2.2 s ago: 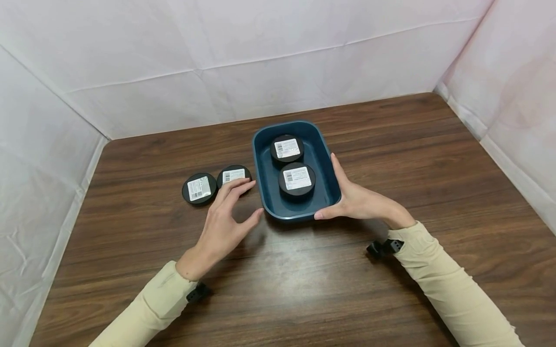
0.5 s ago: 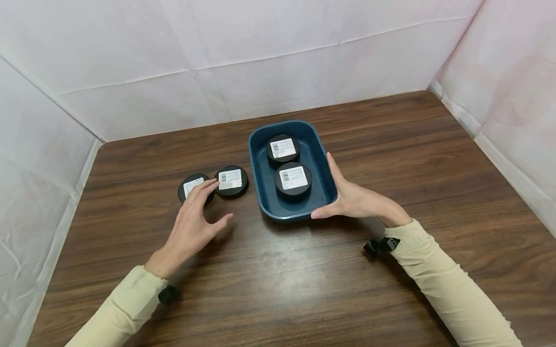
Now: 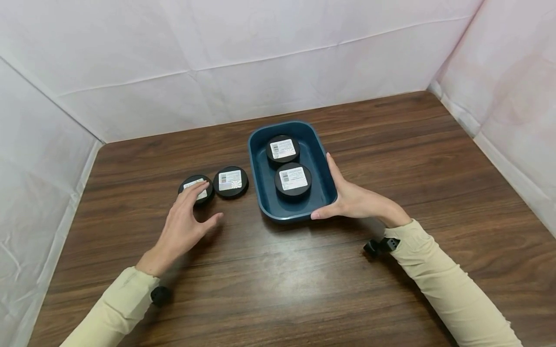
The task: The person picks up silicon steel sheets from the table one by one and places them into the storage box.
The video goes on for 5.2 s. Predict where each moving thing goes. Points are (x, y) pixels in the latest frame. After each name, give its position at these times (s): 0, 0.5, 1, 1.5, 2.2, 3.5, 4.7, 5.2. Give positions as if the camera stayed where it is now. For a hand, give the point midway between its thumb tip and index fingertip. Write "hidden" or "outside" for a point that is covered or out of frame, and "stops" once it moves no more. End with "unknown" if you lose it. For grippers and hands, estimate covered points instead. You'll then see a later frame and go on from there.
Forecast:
left hand: (220, 198) (213, 194) (208, 192) (206, 191) unknown

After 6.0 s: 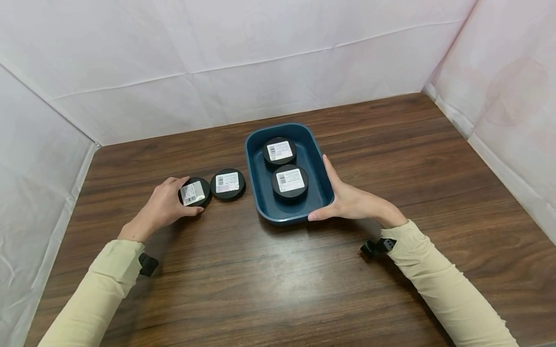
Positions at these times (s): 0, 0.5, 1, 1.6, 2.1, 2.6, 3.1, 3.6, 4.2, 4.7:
black round disc with white label: (194, 193) (194, 191) (189, 190) (192, 184) (198, 178) (205, 173) (209, 168) (216, 163) (226, 159) (233, 159)
left hand: (201, 192) (200, 190) (197, 189) (199, 184) (204, 179) (210, 174) (214, 169) (220, 165) (230, 161) (238, 160)

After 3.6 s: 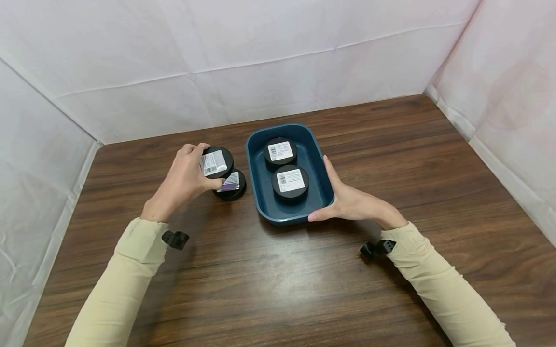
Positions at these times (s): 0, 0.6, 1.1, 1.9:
black round disc with white label: (216, 163) (226, 158) (233, 159) (246, 159)
left hand: (221, 164) (231, 160) (239, 160) (251, 160)

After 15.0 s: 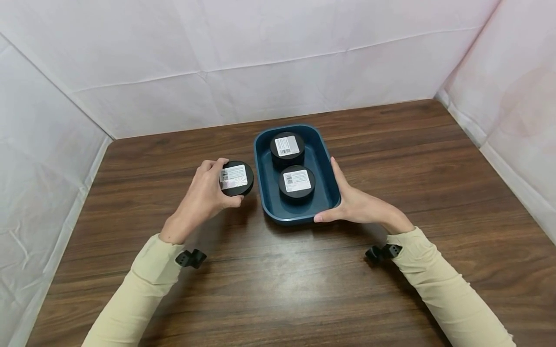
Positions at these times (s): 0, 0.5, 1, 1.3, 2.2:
black round disc with white label: (235, 177) (241, 176) (249, 174) (256, 175) (275, 176)
left hand: (240, 179) (245, 178) (254, 175) (260, 177) (276, 177)

